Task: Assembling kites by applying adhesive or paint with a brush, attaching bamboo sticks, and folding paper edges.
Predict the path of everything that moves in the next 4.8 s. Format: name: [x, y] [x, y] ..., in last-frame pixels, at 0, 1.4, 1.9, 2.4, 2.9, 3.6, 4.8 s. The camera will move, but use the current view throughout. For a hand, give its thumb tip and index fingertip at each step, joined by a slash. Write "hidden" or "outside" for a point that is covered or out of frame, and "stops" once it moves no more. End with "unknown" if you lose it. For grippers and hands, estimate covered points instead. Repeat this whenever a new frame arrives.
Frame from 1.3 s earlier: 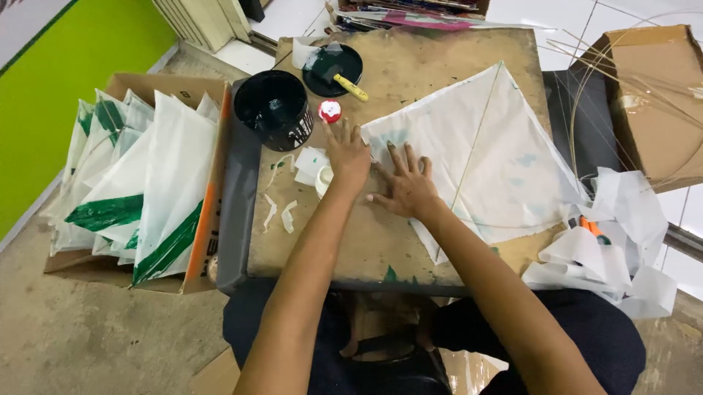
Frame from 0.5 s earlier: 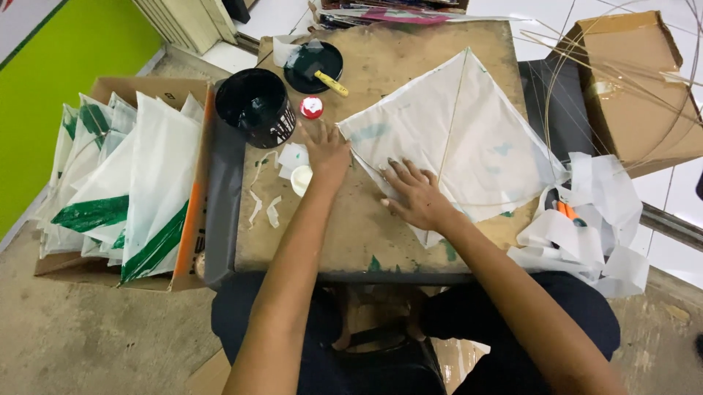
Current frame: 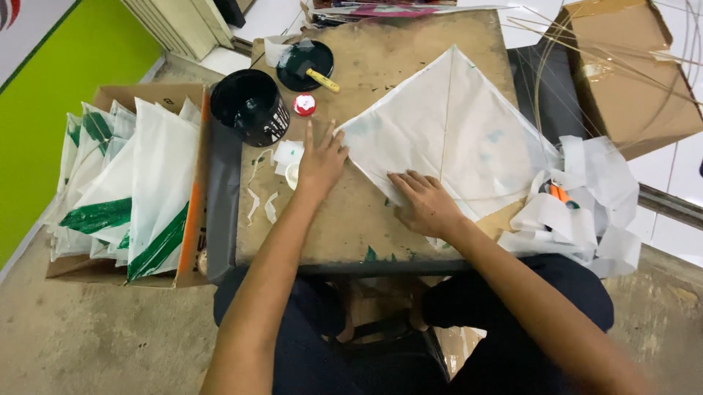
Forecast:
left hand: [338, 161]/[348, 150] [370, 199]/[376, 195] [365, 197]/[377, 191] [368, 196]/[381, 183] [371, 198]/[378, 182] [368, 197]/[375, 174] [373, 197]/[368, 170]
right hand: [399, 212]/[388, 174] [416, 222]/[403, 188] [403, 209]/[394, 182] [406, 210]/[398, 185] [403, 203]/[400, 181] [407, 202]/[410, 175] [405, 191]/[406, 172]

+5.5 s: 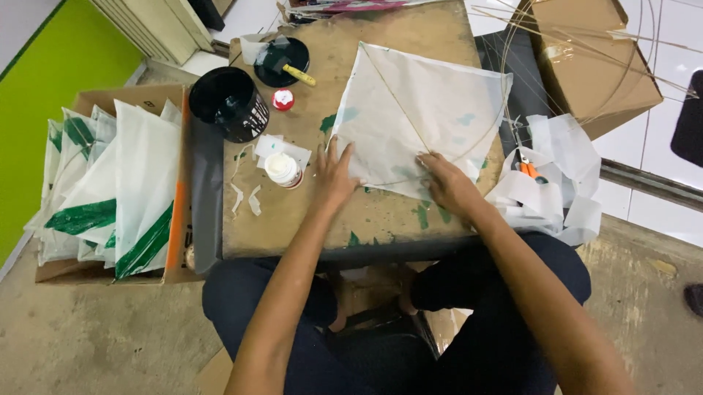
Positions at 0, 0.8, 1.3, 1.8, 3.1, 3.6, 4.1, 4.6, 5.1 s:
white diamond kite with bamboo frame: [421, 122] [433, 119] [429, 120] [414, 123] [402, 111] stops
small white glue jar: [283, 170] [283, 170] [283, 170] [283, 170] [273, 171] [282, 170] [302, 179] [296, 175] [276, 163]
left hand: [361, 182]/[351, 146] [350, 173]/[346, 150] [357, 186]/[355, 162] [359, 179]/[355, 159] [268, 183]/[248, 147] [285, 187]/[269, 154] [295, 193]/[293, 161] [290, 186]/[279, 154] [272, 145]/[266, 130]
right hand: [426, 184]/[417, 158] [418, 178]/[421, 143] [411, 183]/[412, 149] [397, 182]/[396, 149] [303, 181]/[284, 158] [291, 188]/[284, 162] [301, 206]/[301, 191] [289, 185]/[287, 183] [345, 168]/[340, 138]

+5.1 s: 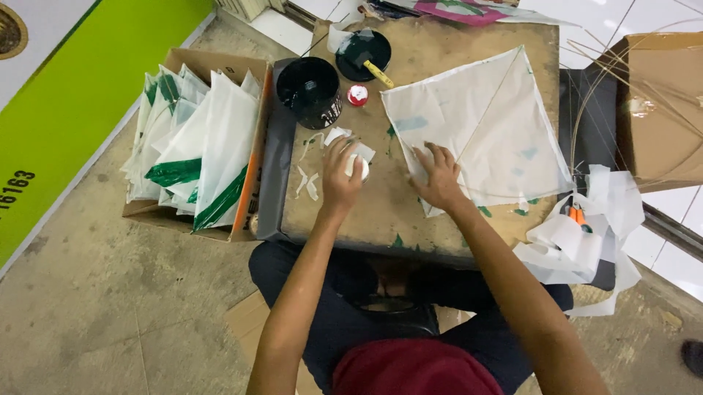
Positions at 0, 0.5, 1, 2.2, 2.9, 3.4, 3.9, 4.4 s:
small white glue jar: [357, 168] [352, 172] [352, 172] [352, 172] [352, 172] [352, 172] [366, 175] [378, 178]
left hand: [361, 155]/[359, 141] [392, 147]/[401, 136] [389, 149]/[398, 135] [392, 149]/[399, 137] [395, 128]/[405, 117] [330, 159]/[339, 139] [357, 192]/[361, 162] [362, 189]/[373, 162]
right hand: [411, 178]/[412, 149] [395, 186]/[403, 156] [397, 199]/[409, 170] [412, 223]/[421, 191] [423, 216]/[436, 178] [375, 195]/[361, 168] [372, 203]/[370, 179] [370, 207]/[380, 188]

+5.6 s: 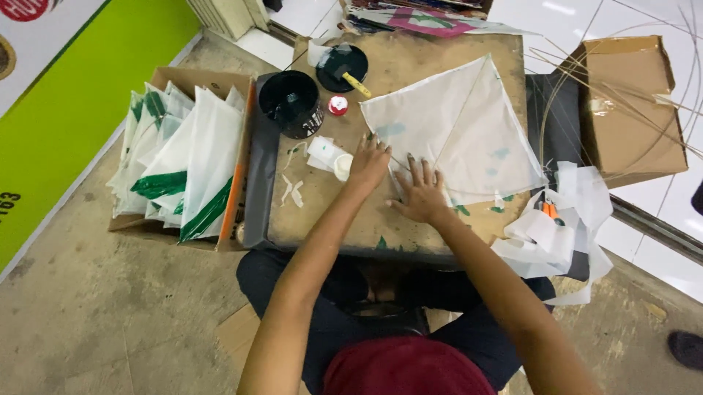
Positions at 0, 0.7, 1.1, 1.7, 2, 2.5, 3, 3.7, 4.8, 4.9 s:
white diamond kite with bamboo frame: [451, 138] [452, 134] [452, 134] [453, 133] [454, 135] [449, 120] [452, 121] [455, 126] stops
left hand: [381, 160]/[390, 149] [376, 167]/[385, 150] [383, 162]/[389, 151] [384, 167]/[391, 150] [382, 162]/[394, 147] [371, 165]/[383, 145] [385, 162]/[395, 149] [404, 164]/[408, 159] [418, 186]/[432, 172] [408, 181]/[423, 176]
right hand: [384, 203]/[395, 174] [401, 239]/[410, 205] [402, 230]/[413, 199] [411, 243]/[416, 213] [411, 221]/[418, 181] [419, 203]/[432, 162] [439, 206]/[455, 166] [463, 203]/[479, 174] [474, 213]/[480, 185] [470, 207]/[473, 181]

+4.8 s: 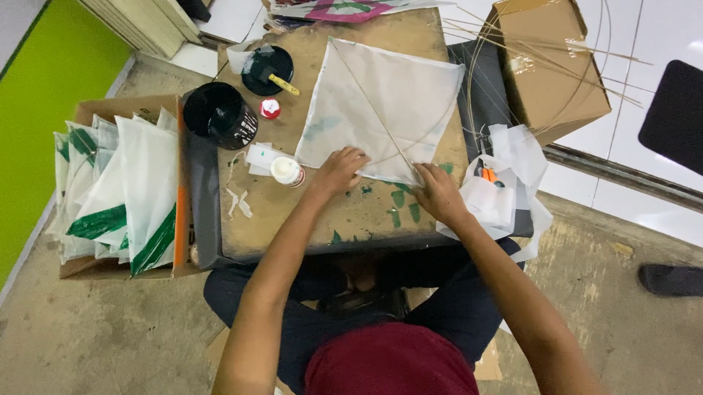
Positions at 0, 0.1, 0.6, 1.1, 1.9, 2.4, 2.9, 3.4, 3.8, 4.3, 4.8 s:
left hand: [359, 175]/[369, 159] [348, 172]/[361, 164] [347, 169]/[358, 160] [343, 173]/[347, 167] [340, 164]/[340, 160] [339, 165]/[345, 160] [351, 169]/[349, 150] [371, 175]/[372, 167] [379, 172]/[381, 166] [378, 165]/[385, 153] [401, 176]/[407, 166]
right hand: [417, 191]/[414, 163] [412, 186]/[408, 161] [404, 178]/[402, 155] [379, 185]/[372, 160] [366, 170]/[356, 151] [372, 169]/[361, 153] [387, 164]/[377, 148] [395, 179]/[390, 156] [403, 172]/[395, 157] [411, 169]/[404, 154] [423, 182]/[419, 158]

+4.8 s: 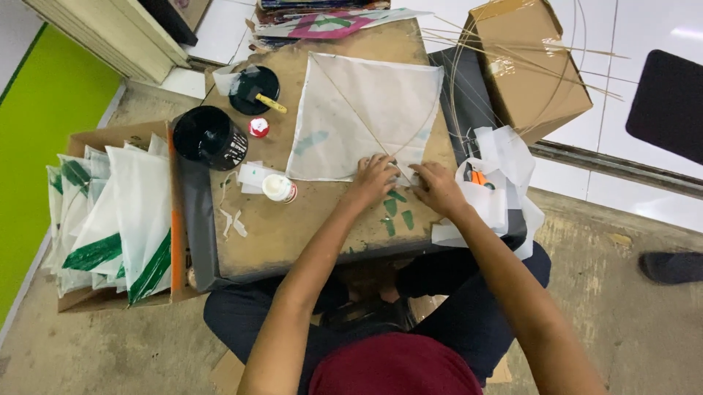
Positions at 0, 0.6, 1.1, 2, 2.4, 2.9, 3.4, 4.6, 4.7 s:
left hand: [393, 184]/[399, 173] [396, 180]/[402, 170] [380, 175]/[390, 166] [327, 176]/[331, 160] [322, 174]/[328, 160] [334, 174]/[330, 156] [334, 174]/[328, 151] [351, 165]/[339, 148] [352, 166]/[342, 148]
right hand: [415, 188]/[410, 165] [415, 184]/[410, 164] [418, 179]/[411, 163] [357, 179]/[357, 145] [364, 177]/[364, 141] [342, 175]/[345, 143] [349, 167]/[348, 140] [403, 174]/[406, 149] [404, 175]/[406, 149]

